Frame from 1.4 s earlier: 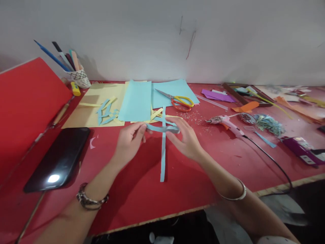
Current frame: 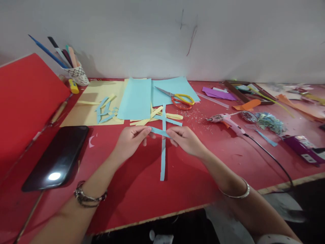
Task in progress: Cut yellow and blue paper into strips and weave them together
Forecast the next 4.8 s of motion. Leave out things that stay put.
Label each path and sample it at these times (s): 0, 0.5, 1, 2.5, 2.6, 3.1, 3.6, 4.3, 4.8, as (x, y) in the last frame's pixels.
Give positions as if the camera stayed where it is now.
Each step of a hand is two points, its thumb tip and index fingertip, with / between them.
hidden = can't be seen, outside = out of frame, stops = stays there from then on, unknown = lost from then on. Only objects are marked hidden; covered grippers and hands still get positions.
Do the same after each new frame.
light blue paper strip: (160, 132) (154, 127) (153, 122) (159, 137) (159, 133) (142, 126) (116, 153) stops
light blue paper strip: (164, 144) (164, 144) (164, 144) (164, 144) (164, 144) (166, 142) (178, 120) (156, 126) (155, 129)
left hand: (151, 128)/(156, 134) (141, 122)/(146, 130) (131, 117)/(132, 128) (157, 140)/(155, 140) (153, 135)/(149, 142) (137, 126)/(136, 117) (157, 140)/(160, 122) (146, 128)/(151, 128) (143, 125)/(142, 125)
right hand: (166, 130)/(170, 144) (168, 130)/(170, 137) (172, 124)/(171, 129) (166, 135)/(163, 140) (169, 131)/(164, 134) (167, 133)/(163, 135) (173, 128)/(172, 138) (172, 126)/(175, 135) (170, 132)/(173, 136)

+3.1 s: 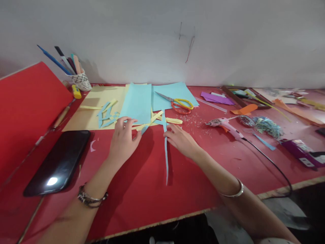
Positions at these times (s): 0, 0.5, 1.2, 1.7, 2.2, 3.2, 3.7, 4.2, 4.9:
light blue paper strip: (143, 131) (118, 157) stops
light blue paper strip: (166, 146) (177, 125) (156, 131) (155, 134) (158, 139) (159, 140) (158, 137) (159, 131) (160, 126)
left hand: (138, 130)/(137, 122) (158, 145)/(160, 126) (147, 133)/(152, 133) (144, 130)/(143, 130) (158, 141)/(158, 137) (158, 139)/(158, 142) (149, 134)/(150, 139) (143, 130)/(145, 133) (139, 128)/(141, 129)
right hand: (167, 138)/(163, 139) (172, 133)/(171, 142) (172, 131)/(175, 140) (170, 137)/(173, 140) (163, 138)/(163, 141) (161, 142)/(166, 148) (167, 141)/(169, 144) (174, 130)/(176, 130) (183, 123)/(179, 123)

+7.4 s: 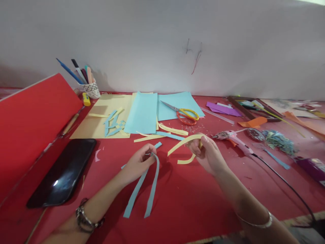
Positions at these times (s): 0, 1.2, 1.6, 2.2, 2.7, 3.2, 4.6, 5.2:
light blue paper strip: (154, 157) (138, 151) (145, 150) (145, 151) (148, 164) (147, 163) (152, 158) (156, 162)
yellow paper strip: (196, 138) (193, 138) (190, 136) (186, 142) (179, 156) (170, 187) (190, 147) (190, 141)
left hand: (157, 156)/(154, 157) (145, 145)/(143, 148) (146, 149)/(152, 145) (147, 154)/(149, 146) (156, 161)/(157, 152) (151, 156)/(151, 150) (156, 157)/(156, 149) (157, 159)/(158, 148)
right hand: (202, 136)/(197, 149) (196, 138)/(189, 145) (190, 142)/(180, 145) (185, 149)/(172, 148) (177, 168)/(164, 170) (175, 193)/(166, 190) (186, 154)/(174, 155) (189, 146)/(178, 152)

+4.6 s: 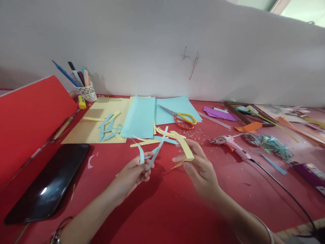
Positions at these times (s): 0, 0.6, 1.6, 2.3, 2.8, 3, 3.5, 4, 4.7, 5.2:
light blue paper strip: (149, 165) (153, 169) (158, 181) (154, 169) (166, 163) (170, 163) (161, 167) (161, 173) stops
yellow paper strip: (188, 155) (188, 147) (147, 178) (147, 189) (152, 169) (156, 169) (152, 161) (149, 168) (150, 169) (154, 184)
left hand: (153, 164)/(153, 155) (154, 166)/(155, 153) (162, 172)/(164, 169) (162, 172)/(167, 170) (152, 170)/(158, 151) (159, 171)/(157, 153) (158, 166)/(159, 171) (158, 173)/(155, 180) (156, 168)/(158, 170) (156, 169)/(156, 174)
right hand: (184, 161)/(172, 162) (187, 152)/(176, 159) (166, 167)/(165, 169) (163, 179)/(158, 182) (181, 156)/(180, 158) (180, 157)/(181, 160) (170, 172)/(176, 176) (170, 176)/(172, 180) (166, 175)/(169, 186) (171, 171)/(175, 183)

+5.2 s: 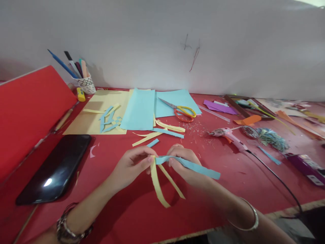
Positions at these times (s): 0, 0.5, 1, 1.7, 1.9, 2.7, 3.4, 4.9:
light blue paper strip: (162, 160) (165, 160) (163, 160) (164, 156) (164, 155) (159, 150) (164, 156) (159, 150)
yellow paper strip: (154, 169) (158, 177) (158, 181) (148, 184) (151, 184) (138, 184) (134, 195) (141, 177)
left hand: (156, 156)/(156, 161) (157, 158)/(155, 161) (158, 161)/(159, 155) (164, 163)/(166, 170) (164, 160)/(167, 166) (151, 148)/(149, 161) (157, 155)/(158, 168) (150, 148)/(151, 157)
right hand: (170, 158)/(174, 169) (171, 159)/(176, 168) (168, 156)/(175, 167) (170, 155)/(177, 160) (170, 154)/(178, 158) (208, 141)/(193, 137) (165, 159)/(168, 169) (169, 152)/(168, 158)

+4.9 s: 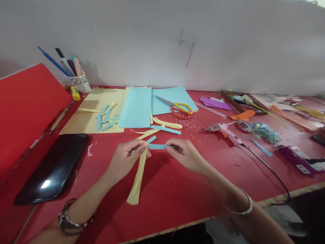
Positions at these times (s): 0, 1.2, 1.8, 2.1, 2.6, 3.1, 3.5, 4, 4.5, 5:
light blue paper strip: (157, 146) (156, 164) (157, 170) (156, 168) (154, 157) (152, 149) (145, 138) (150, 145) (154, 147) (154, 149)
yellow paper strip: (140, 173) (131, 187) (136, 193) (135, 192) (137, 182) (138, 174) (136, 167) (137, 174) (136, 176) (136, 179)
yellow paper strip: (168, 124) (168, 124) (168, 124) (168, 124) (175, 114) (194, 115) hidden (160, 138) (230, 113) (197, 118)
left hand: (148, 144)/(149, 153) (150, 162)/(148, 165) (155, 168)/(154, 172) (154, 165)/(153, 169) (150, 154)/(150, 157) (145, 146)/(145, 149) (139, 140)/(138, 140) (146, 146)/(148, 148) (147, 148)/(147, 149) (148, 149)/(148, 149)
right hand: (166, 147)/(166, 153) (170, 146)/(173, 148) (168, 127)/(164, 125) (180, 126)/(175, 126) (180, 114)/(180, 121) (194, 115)/(189, 121) (209, 134)/(211, 138) (160, 144)/(161, 146) (223, 117)/(222, 122) (191, 128)/(192, 130)

